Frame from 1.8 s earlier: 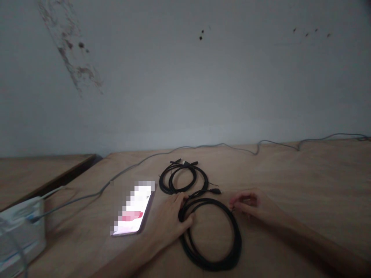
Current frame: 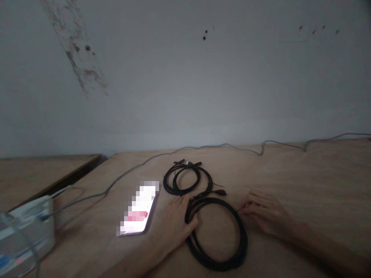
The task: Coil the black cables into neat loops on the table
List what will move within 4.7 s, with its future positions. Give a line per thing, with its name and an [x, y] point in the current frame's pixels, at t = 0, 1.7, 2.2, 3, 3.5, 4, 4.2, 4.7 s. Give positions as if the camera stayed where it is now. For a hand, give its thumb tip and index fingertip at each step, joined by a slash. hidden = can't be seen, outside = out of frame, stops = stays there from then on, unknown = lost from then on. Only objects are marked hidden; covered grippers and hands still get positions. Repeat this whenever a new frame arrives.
right hand: [242, 215]/[240, 219] [236, 203]/[238, 210] [236, 205]/[237, 212] [240, 207]/[237, 217] [240, 208]/[237, 215] [243, 213]/[236, 214] [243, 214]/[235, 217] [244, 218]/[235, 219]

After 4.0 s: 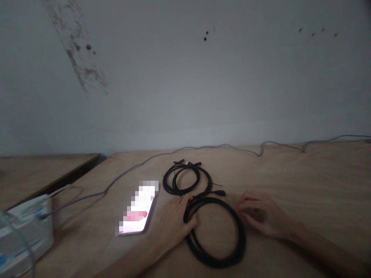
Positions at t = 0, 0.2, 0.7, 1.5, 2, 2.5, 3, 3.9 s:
right hand: [243, 214]/[236, 215] [243, 214]/[235, 217] [244, 218]/[235, 220] [242, 217]/[241, 215] [244, 202]/[246, 208] [246, 203]/[248, 206] [247, 208]/[238, 209] [243, 230]/[235, 226]

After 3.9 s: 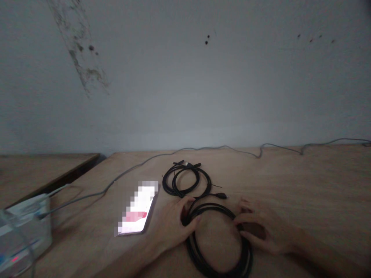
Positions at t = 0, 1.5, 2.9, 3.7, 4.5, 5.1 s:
thick black coiled cable: [218, 238] [218, 243] [209, 234] [208, 237] [213, 237] [213, 238]
left hand: [198, 217]/[196, 204] [200, 222]/[202, 208] [193, 216]/[193, 215] [191, 212]/[190, 211] [188, 218]/[193, 211] [194, 216]/[196, 213]
right hand: [242, 231]/[234, 227] [250, 212]/[245, 212] [239, 211]/[241, 214] [244, 219]/[246, 221] [235, 213]/[235, 218] [233, 213]/[236, 217]

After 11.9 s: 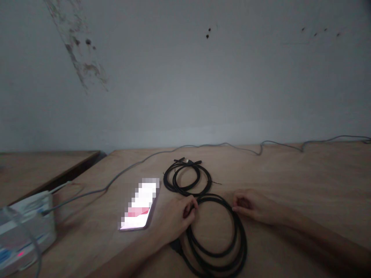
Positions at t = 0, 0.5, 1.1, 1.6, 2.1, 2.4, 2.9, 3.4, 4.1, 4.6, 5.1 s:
thick black coiled cable: [214, 235] [214, 234] [214, 234] [214, 234] [214, 234] [214, 234] [214, 235] [214, 233] [213, 230] [212, 229] [211, 227]
right hand: [232, 206]/[236, 210] [230, 204]/[236, 208] [233, 198]/[239, 208] [243, 208]/[233, 208] unknown

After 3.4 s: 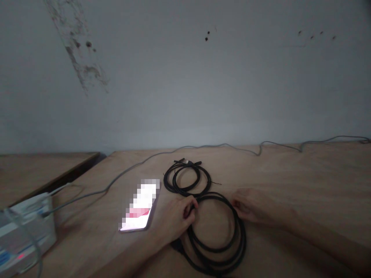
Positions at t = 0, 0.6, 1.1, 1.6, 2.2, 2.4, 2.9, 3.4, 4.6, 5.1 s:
right hand: [234, 205]/[234, 209] [235, 203]/[229, 203] [232, 200]/[230, 202] [230, 200]/[223, 197] [229, 199]/[226, 200] [231, 201]/[230, 203] [233, 201]/[230, 201] [232, 199]/[231, 204] [233, 201]/[230, 205] [234, 201]/[234, 203]

